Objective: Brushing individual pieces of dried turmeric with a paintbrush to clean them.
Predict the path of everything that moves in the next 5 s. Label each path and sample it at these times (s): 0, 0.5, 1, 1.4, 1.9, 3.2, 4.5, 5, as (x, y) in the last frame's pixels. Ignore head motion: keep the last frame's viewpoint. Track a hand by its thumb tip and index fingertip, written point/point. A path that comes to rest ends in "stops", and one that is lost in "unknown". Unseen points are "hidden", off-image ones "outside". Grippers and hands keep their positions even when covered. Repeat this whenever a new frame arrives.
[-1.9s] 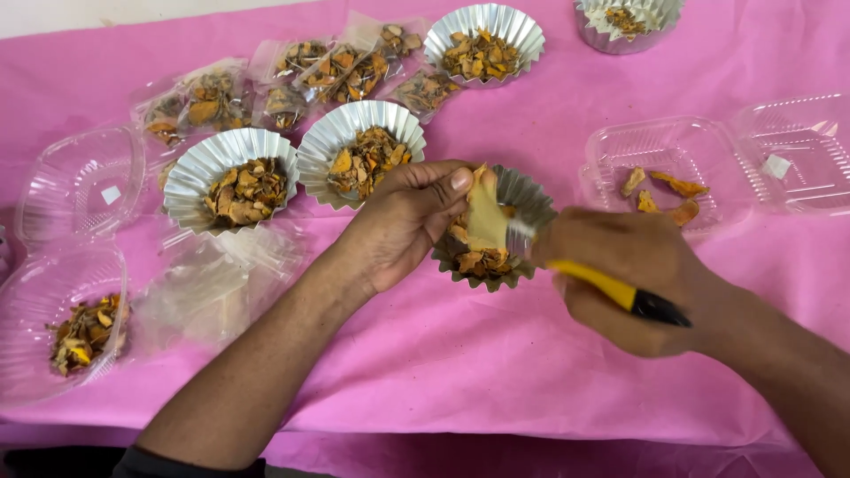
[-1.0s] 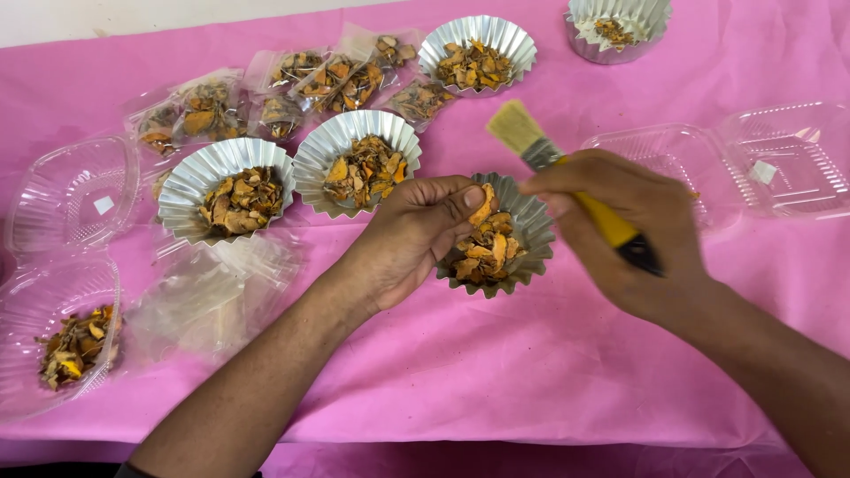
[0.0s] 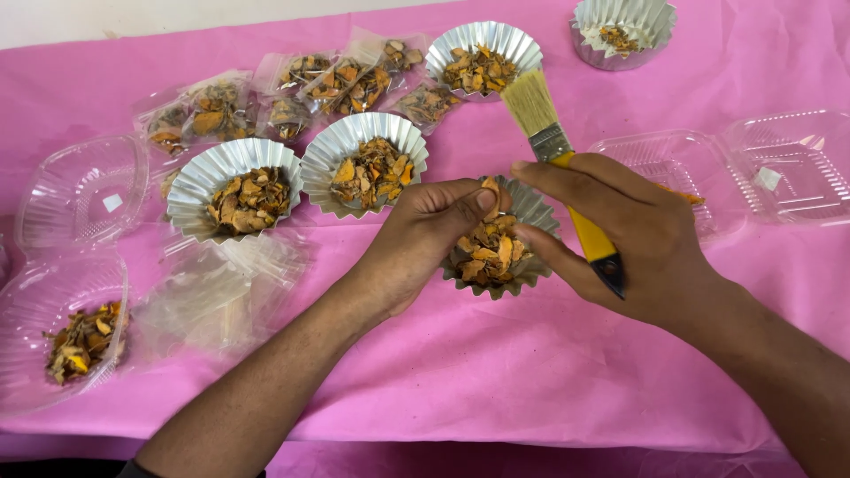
yellow-handled paintbrush: (568, 183) (552, 192) (606, 227) (632, 230) (597, 270) (711, 140) (535, 213) (524, 220)
dried turmeric piece: (490, 197) (509, 216) (483, 203) (478, 188) (476, 181) (658, 210) stops
left hand: (494, 194)/(511, 215) (495, 209)/(535, 215) (479, 194)/(507, 189) (472, 183)/(493, 192) (468, 178)/(496, 178) (496, 250)/(513, 272) (484, 235)/(494, 235) (478, 239)/(489, 235)
right hand: (517, 228)/(520, 172) (508, 246)/(506, 189) (590, 233)/(579, 214) (620, 229)/(605, 214) (599, 271)/(559, 253) (664, 164)/(669, 163) (494, 275)/(497, 222) (504, 264)/(487, 235)

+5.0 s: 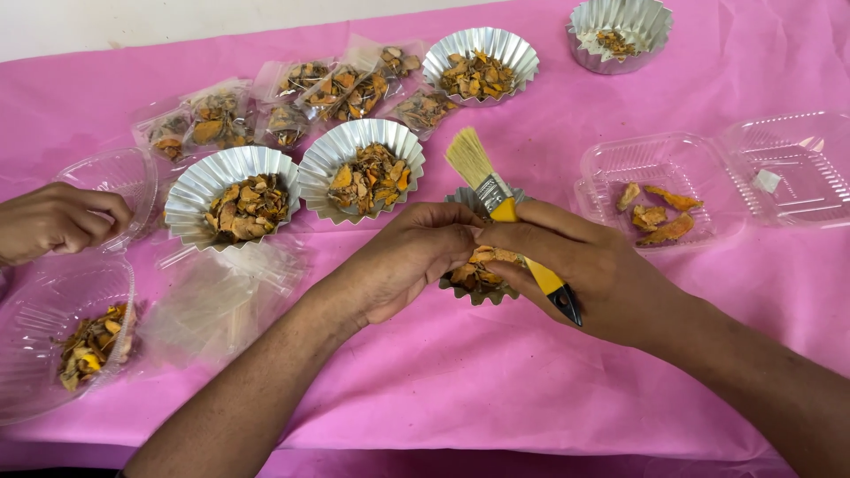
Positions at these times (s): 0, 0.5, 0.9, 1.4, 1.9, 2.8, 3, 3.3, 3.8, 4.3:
yellow-handled paintbrush: (515, 226) (532, 226) (536, 233) (631, 197) (623, 211) (615, 225) (620, 264) (533, 199) (541, 197) (535, 201)
narrow dried turmeric piece: (486, 252) (494, 247) (501, 246) (472, 201) (474, 198) (474, 197) (469, 192) (483, 205) (497, 216) (495, 222)
left hand: (472, 244)/(483, 240) (483, 238)/(507, 232) (486, 244)/(512, 257) (459, 201)/(493, 203) (466, 196)/(461, 228) (467, 194)/(489, 212) (462, 190)/(470, 216) (490, 207)/(475, 229) (478, 200)/(488, 227) (482, 215)/(515, 218)
right hand: (497, 270)/(479, 241) (514, 266)/(509, 258) (519, 276)/(517, 263) (610, 192)/(617, 122) (601, 209)/(599, 173) (593, 223)/(585, 198) (600, 252)/(565, 258) (488, 254)/(488, 192) (489, 244)/(494, 188) (489, 247)/(488, 194)

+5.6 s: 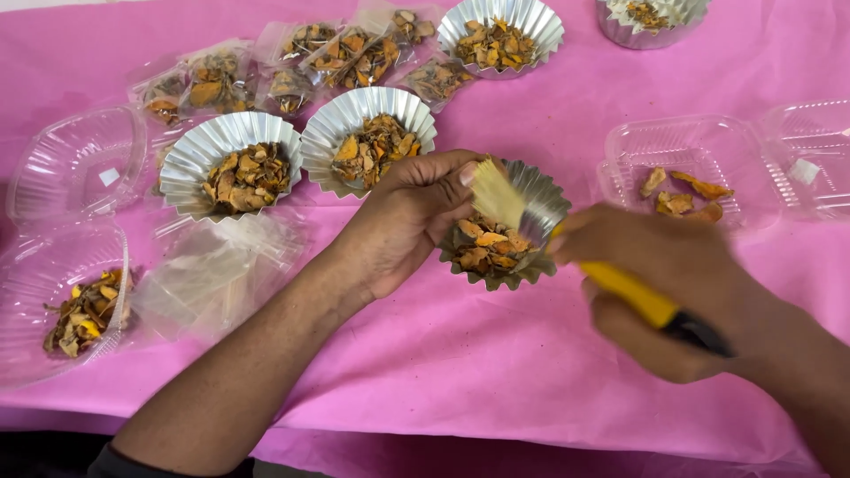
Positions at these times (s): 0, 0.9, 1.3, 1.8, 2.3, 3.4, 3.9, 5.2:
yellow-handled paintbrush: (598, 266) (587, 166) (751, 118) (555, 189) (587, 173) (684, 158) (676, 199) (692, 209)
narrow dried turmeric piece: (483, 169) (520, 205) (586, 206) (663, 207) stops
left hand: (479, 176)/(505, 179) (520, 190)/(553, 191) (494, 201)/(498, 200) (484, 197)/(499, 203) (498, 207)/(504, 214) (476, 185)/(508, 183) (488, 182)/(494, 200) (490, 178)/(509, 184)
right hand: (614, 280)/(562, 254) (540, 220)/(521, 169) (693, 158)/(696, 166) (532, 241)/(534, 241) (554, 225)/(546, 225) (660, 146)/(689, 90) (661, 202)/(629, 171) (704, 205)/(665, 174)

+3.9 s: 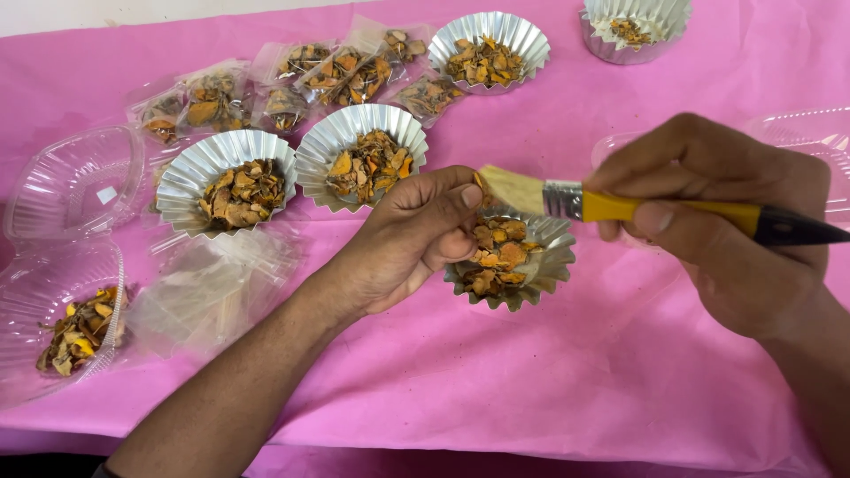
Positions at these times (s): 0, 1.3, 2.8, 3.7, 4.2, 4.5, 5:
yellow-handled paintbrush: (657, 210) (673, 220) hidden hidden (560, 143) (570, 148) (581, 154)
small orange dried turmeric piece: (481, 185) (484, 186) (469, 177) (472, 191) (479, 196) (484, 199) (494, 204)
left hand: (477, 196)/(484, 213) (479, 192)/(498, 197) (474, 184)/(472, 197) (467, 201)/(476, 192) (477, 205)/(470, 212) (478, 192)/(477, 212) (484, 192)/(489, 213)
right hand: (643, 213)/(612, 184) (683, 215)/(646, 186) unknown

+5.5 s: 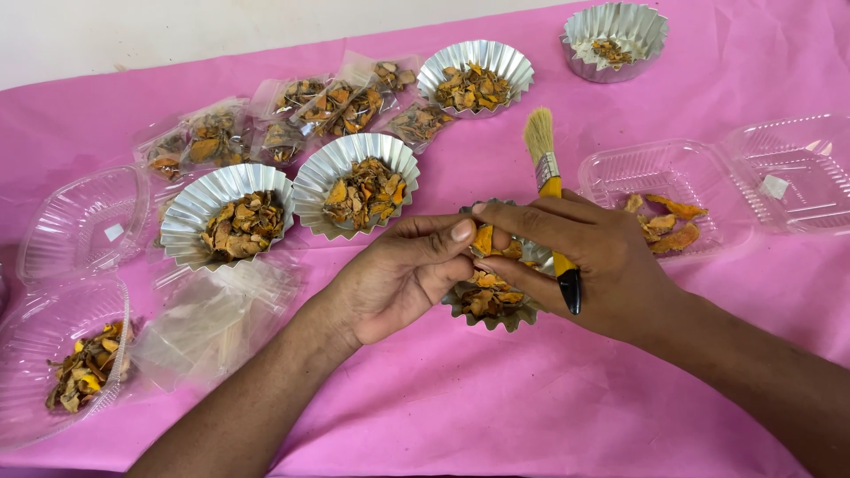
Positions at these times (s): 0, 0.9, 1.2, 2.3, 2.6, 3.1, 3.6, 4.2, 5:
yellow-handled paintbrush: (554, 210) (558, 192) (553, 199) (622, 216) (634, 205) (613, 239) (604, 232) (554, 206) (645, 153)
small orange dried turmeric piece: (483, 239) (485, 227) (482, 224) (457, 201) (462, 204) (464, 215) (466, 214) (487, 234) hidden
left hand: (467, 231)/(499, 235) (464, 226)/(507, 227) (467, 234)/(502, 232) (450, 211)/(470, 219) (453, 210)/(468, 233) (458, 217)/(459, 246) (461, 220)/(477, 235) (489, 242)/(498, 260) (490, 295)/(509, 276)
right hand: (488, 266)/(485, 210) (503, 248)/(483, 194) (506, 239)/(478, 193) (655, 164)/(587, 196) (671, 158)/(601, 187) (649, 174)/(582, 210) (646, 177)/(578, 213) (545, 229)/(518, 199) (628, 161)/(602, 157)

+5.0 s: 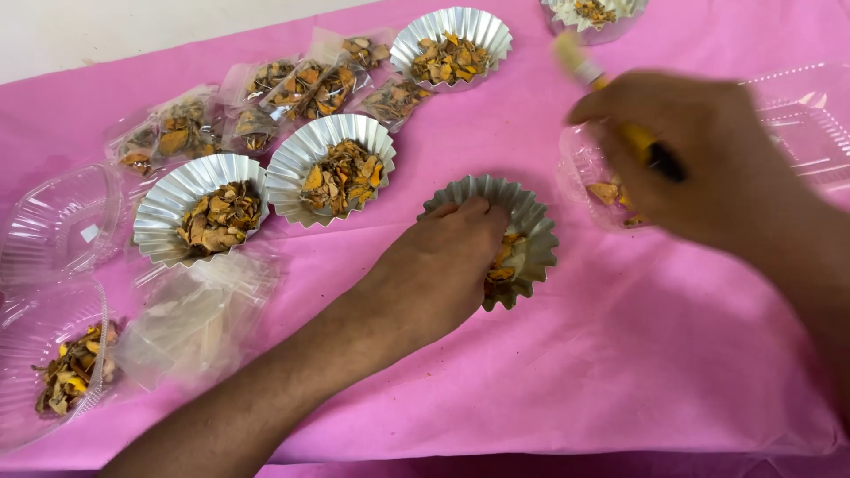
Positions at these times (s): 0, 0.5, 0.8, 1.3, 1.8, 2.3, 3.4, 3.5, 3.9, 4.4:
yellow-handled paintbrush: (622, 113) (518, 170) (495, 180) (491, 187) (587, 160) (586, 194) (582, 248) (588, 215) (572, 232) (580, 233)
round dried turmeric slice: hidden (467, 207) (459, 222) (455, 225) (439, 208) (433, 193) (437, 194) (433, 195) (437, 195) (425, 191)
left hand: (470, 274)/(489, 254) (462, 208)/(467, 216) (452, 214)/(455, 231) (439, 222)/(476, 239) (423, 208)/(459, 213) (419, 196)/(451, 195) (422, 198)/(454, 199) (424, 199)/(456, 197) (427, 199)/(462, 204) (420, 196)/(450, 201)
right hand: (604, 123)/(576, 121) (475, 257)/(480, 186) (452, 245)/(459, 194) (467, 245)/(448, 196) (556, 172)/(530, 130) (541, 230)/(518, 229) (562, 228)/(529, 233) (567, 209)/(536, 201) (554, 227)/(534, 233) (561, 216)/(533, 217)

